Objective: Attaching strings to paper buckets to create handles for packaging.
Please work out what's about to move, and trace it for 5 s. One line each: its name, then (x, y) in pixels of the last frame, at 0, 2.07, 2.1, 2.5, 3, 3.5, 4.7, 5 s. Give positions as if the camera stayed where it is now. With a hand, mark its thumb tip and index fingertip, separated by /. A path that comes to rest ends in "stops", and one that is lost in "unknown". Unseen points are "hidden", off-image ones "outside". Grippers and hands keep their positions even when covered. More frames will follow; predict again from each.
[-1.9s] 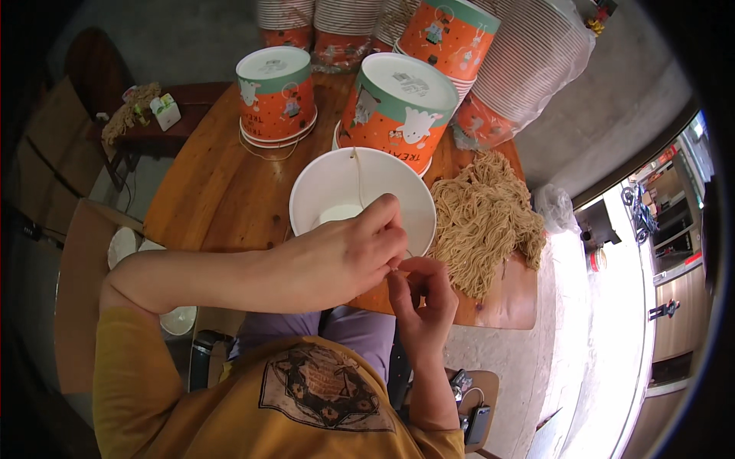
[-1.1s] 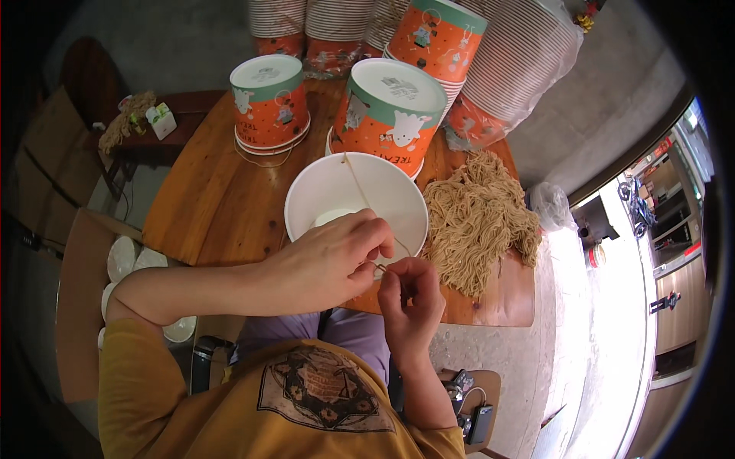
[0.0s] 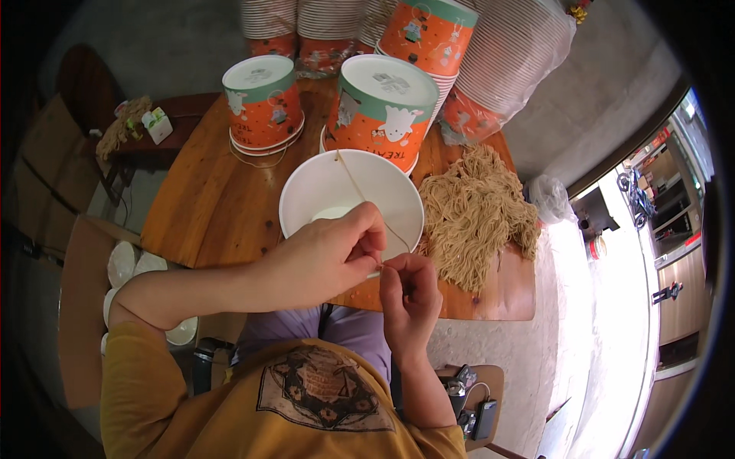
tan twine string: (385, 223) (390, 232) (389, 232) (388, 242) (392, 243) (398, 233) (390, 226) (386, 229)
left hand: (373, 262)/(369, 242) (378, 257)/(380, 228) (379, 257)/(379, 227) (380, 260)/(381, 232) (380, 263)/(383, 235) (377, 270)/(382, 247) (378, 271)/(372, 259) (367, 266)/(366, 257)
right hand: (385, 269)/(392, 264) (397, 272)/(396, 265) (397, 272)/(396, 265) (393, 265)/(398, 261) (393, 273)/(397, 265) (394, 272)/(401, 269) (401, 286)/(410, 281) (387, 290)/(395, 284)

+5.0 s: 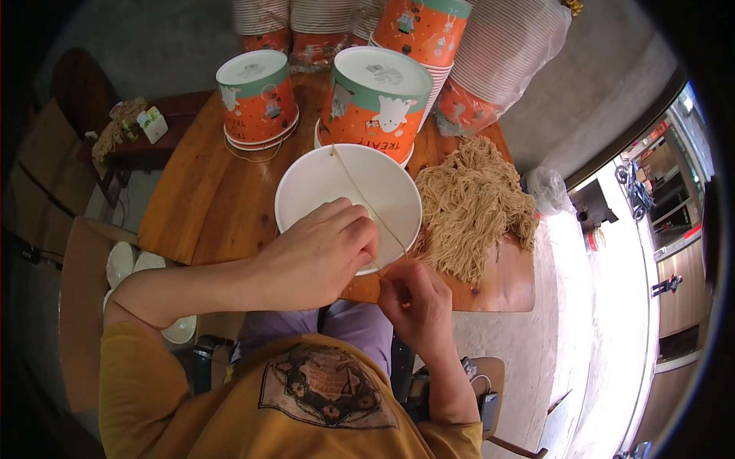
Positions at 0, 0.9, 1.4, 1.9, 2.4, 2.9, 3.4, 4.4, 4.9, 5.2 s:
orange paper bucket: (348, 203) (356, 219) (356, 216) (304, 213) (219, 48) (258, 77) (259, 87) stops
orange paper bucket: (373, 103) (373, 103) (373, 103) (373, 103) (373, 103) (373, 103) (360, 108) (392, 54) (430, 176) (340, 195)
tan twine string: (380, 219) (332, 232) (342, 224) (333, 212) (333, 212) hidden hidden hidden hidden hidden
left hand: (362, 258)/(360, 248) (317, 249)/(313, 241) (316, 244)/(311, 236) (261, 233)/(264, 224) (101, 85)/(116, 72) (200, 113)/(203, 105) (351, 183)/(318, 137) (327, 115)/(323, 96) (352, 152)/(353, 146) (338, 262)/(343, 251)
right hand: (383, 282)/(391, 275) (351, 227)/(354, 222) (358, 218)/(368, 222) (344, 253)/(342, 224) (270, 75)/(268, 90) (273, 128)/(278, 121) (383, 109)/(394, 89) (454, 78)/(464, 52) (483, 239)/(485, 230) (457, 232)/(456, 227)

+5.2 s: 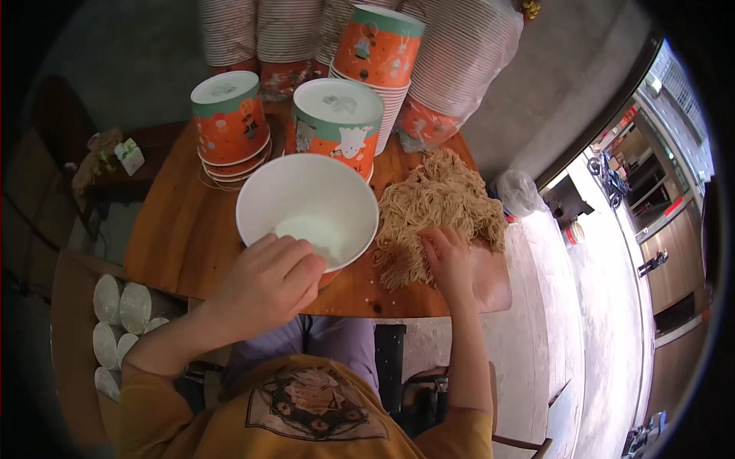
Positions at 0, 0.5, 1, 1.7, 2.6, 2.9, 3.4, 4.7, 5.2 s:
orange paper bucket: (308, 216) (291, 213) (288, 215) (288, 215) (289, 219) stops
tan twine string: hidden (384, 237) (357, 265) (318, 296) (325, 274) (321, 275) (330, 262) (355, 221) (353, 243)
left hand: (312, 278)/(315, 267) (308, 269)/(304, 263) (328, 304)/(336, 264) (307, 299)/(301, 293) (296, 276)/(304, 259) (300, 276)/(308, 254) (318, 252)/(313, 248) (348, 256)/(349, 258) (351, 243)/(351, 251)
right hand: (426, 242)/(425, 237) (391, 233)/(391, 229) (358, 281)/(361, 271) (321, 304)/(325, 295) (320, 280)/(332, 283) (319, 275)/(332, 278) (328, 271)/(340, 265) (366, 217)/(356, 213) (357, 249)/(365, 243)

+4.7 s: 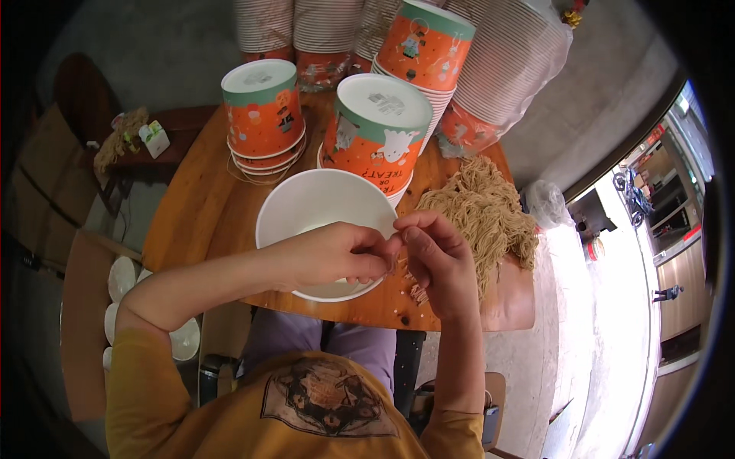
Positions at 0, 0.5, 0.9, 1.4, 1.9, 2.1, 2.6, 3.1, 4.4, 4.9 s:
tan twine string: (395, 235) (390, 257) (362, 274) (388, 258) (403, 264) (391, 262) (412, 265) (411, 263) (397, 273) (405, 273)
left hand: (385, 271)/(384, 272) (389, 258)/(387, 264) (383, 255)/(392, 253) (381, 265)/(388, 253) (399, 260)/(396, 259) (395, 269)/(394, 267) (403, 269)/(395, 275) (403, 271)/(394, 277) (399, 269)/(406, 268) (398, 272)/(406, 261)
right hand: (409, 233)/(397, 227) (394, 264)/(403, 259) (376, 278)/(383, 274) (404, 260)/(401, 258) (396, 284)/(400, 284) (398, 258)/(404, 260) (421, 271)/(429, 266) (421, 272)/(429, 268) (395, 292)/(404, 282) (404, 302)/(405, 279)

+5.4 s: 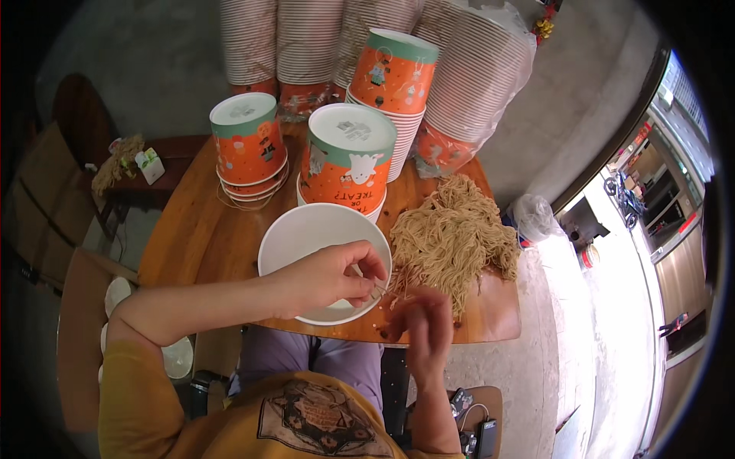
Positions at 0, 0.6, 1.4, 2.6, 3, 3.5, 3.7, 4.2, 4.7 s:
tan twine string: (382, 288) (384, 295) (376, 301) (383, 298) (382, 297) (383, 300) (385, 299) (385, 299) (389, 303)
left hand: (372, 293)/(380, 281) (369, 296)/(382, 280) (371, 296)/(369, 286) (376, 300)/(392, 272) (362, 295)/(369, 289) (377, 297)/(371, 292) (377, 297)/(371, 293) (377, 290)/(373, 284) (378, 287)/(374, 285)
right hand: (411, 311)/(405, 292) (384, 303)/(392, 296) (380, 309)/(386, 305) (386, 302)/(392, 296) (388, 303)/(392, 299) (385, 304)/(391, 300) (389, 302)/(395, 300) (387, 307)/(393, 306) (395, 310)/(400, 304)

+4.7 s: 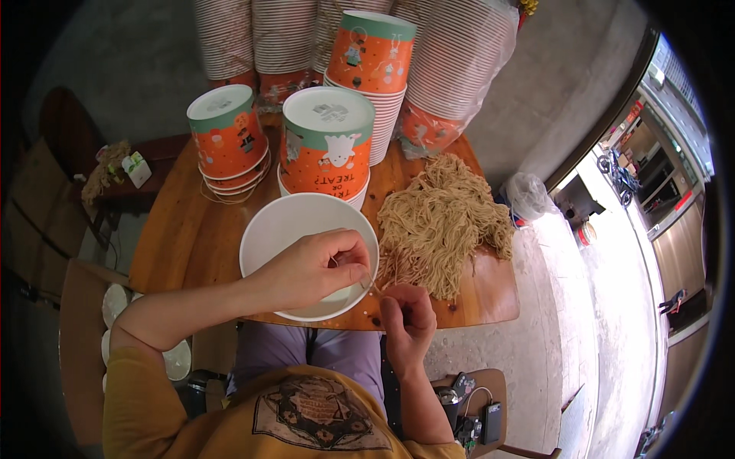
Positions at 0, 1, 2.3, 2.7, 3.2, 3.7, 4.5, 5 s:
orange paper bucket: (309, 254) (306, 253) (333, 234) (330, 233) (335, 242) (290, 239) (283, 244) (283, 244)
tan twine string: (377, 289) (383, 295) (335, 246) (334, 251) (323, 240) (348, 211) (343, 249) (304, 268)
left hand: (363, 273)/(359, 271) (328, 332)/(323, 309) (320, 300)/(317, 277) (308, 299)/(313, 287) (280, 293)/(287, 282) (247, 201)/(254, 200) (298, 340)/(308, 312) (305, 364)/(311, 352)
right hand: (384, 296)/(388, 290) (406, 309)/(411, 304) (344, 229)/(353, 232) (342, 236)/(349, 237) (346, 221)/(348, 222) (440, 219)/(428, 214) (390, 270)/(383, 257) (322, 362)/(315, 345)

